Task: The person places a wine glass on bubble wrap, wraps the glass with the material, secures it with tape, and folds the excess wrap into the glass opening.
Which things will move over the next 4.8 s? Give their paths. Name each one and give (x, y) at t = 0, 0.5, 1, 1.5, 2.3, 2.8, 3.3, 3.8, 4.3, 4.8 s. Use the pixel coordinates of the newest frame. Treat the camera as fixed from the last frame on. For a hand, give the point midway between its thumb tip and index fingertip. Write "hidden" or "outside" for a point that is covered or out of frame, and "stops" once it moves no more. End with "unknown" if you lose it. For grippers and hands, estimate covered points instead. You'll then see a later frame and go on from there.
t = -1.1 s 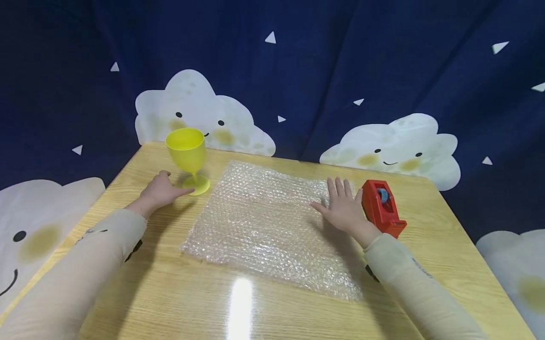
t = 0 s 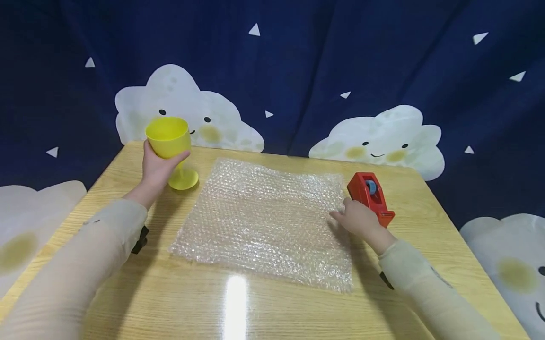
yellow plastic wine glass: (172, 147) (182, 130) (221, 140) (285, 177) (308, 201) (311, 206) (307, 207) (306, 206) (301, 207) (296, 207)
clear bubble wrap sheet: (270, 220) (270, 219) (262, 213) (261, 208) (259, 200) (259, 199) (258, 200) (258, 201) (255, 198) (254, 198)
left hand: (175, 142) (183, 124) (220, 136) (290, 166) (311, 192) (314, 198) (306, 196) (305, 195) (296, 192) (297, 191)
right hand: (340, 211) (348, 234) (337, 221) (334, 215) (334, 216) (334, 216) (333, 215) (331, 204) (318, 196) (313, 194)

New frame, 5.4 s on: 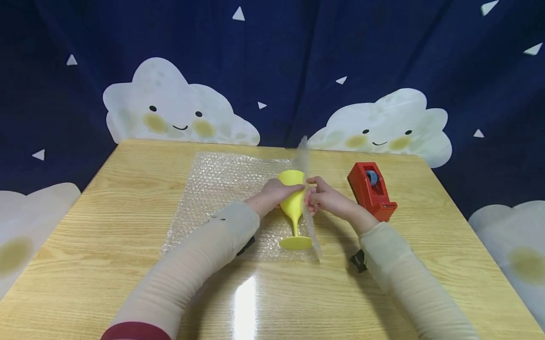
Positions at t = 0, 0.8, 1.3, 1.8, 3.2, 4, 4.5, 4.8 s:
yellow plastic wine glass: (293, 201) (288, 200) (286, 200) (285, 200) (281, 200) stops
clear bubble wrap sheet: (251, 194) (249, 192) (252, 211) stops
left hand: (296, 188) (286, 186) (282, 185) (279, 186) (276, 185) (273, 184) (272, 182) (270, 181)
right hand: (309, 190) (315, 186) (303, 190) (296, 192) (290, 192) (286, 193) (288, 189) (284, 191)

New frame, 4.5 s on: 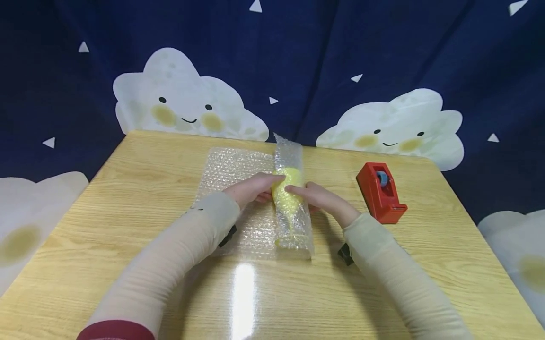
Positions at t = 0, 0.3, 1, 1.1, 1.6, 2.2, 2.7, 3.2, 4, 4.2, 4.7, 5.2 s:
yellow plastic wine glass: (289, 199) (287, 200) (284, 199) (282, 199) (279, 199) stops
left hand: (283, 181) (281, 180) (276, 181) (275, 181) (270, 185) (258, 175) (264, 179) (277, 182) (269, 177) (268, 178) (270, 183) (273, 183)
right hand: (298, 188) (294, 190) (289, 190) (291, 190) (288, 191) (288, 194) (290, 194) (289, 195) (287, 196) stops

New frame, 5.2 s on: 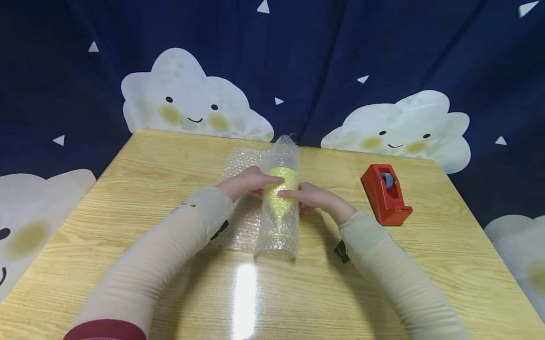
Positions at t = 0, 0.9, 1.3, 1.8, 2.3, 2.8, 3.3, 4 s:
right hand: (289, 197) (285, 197) (279, 197) (276, 197) (273, 198) (272, 198) (286, 194) (287, 194)

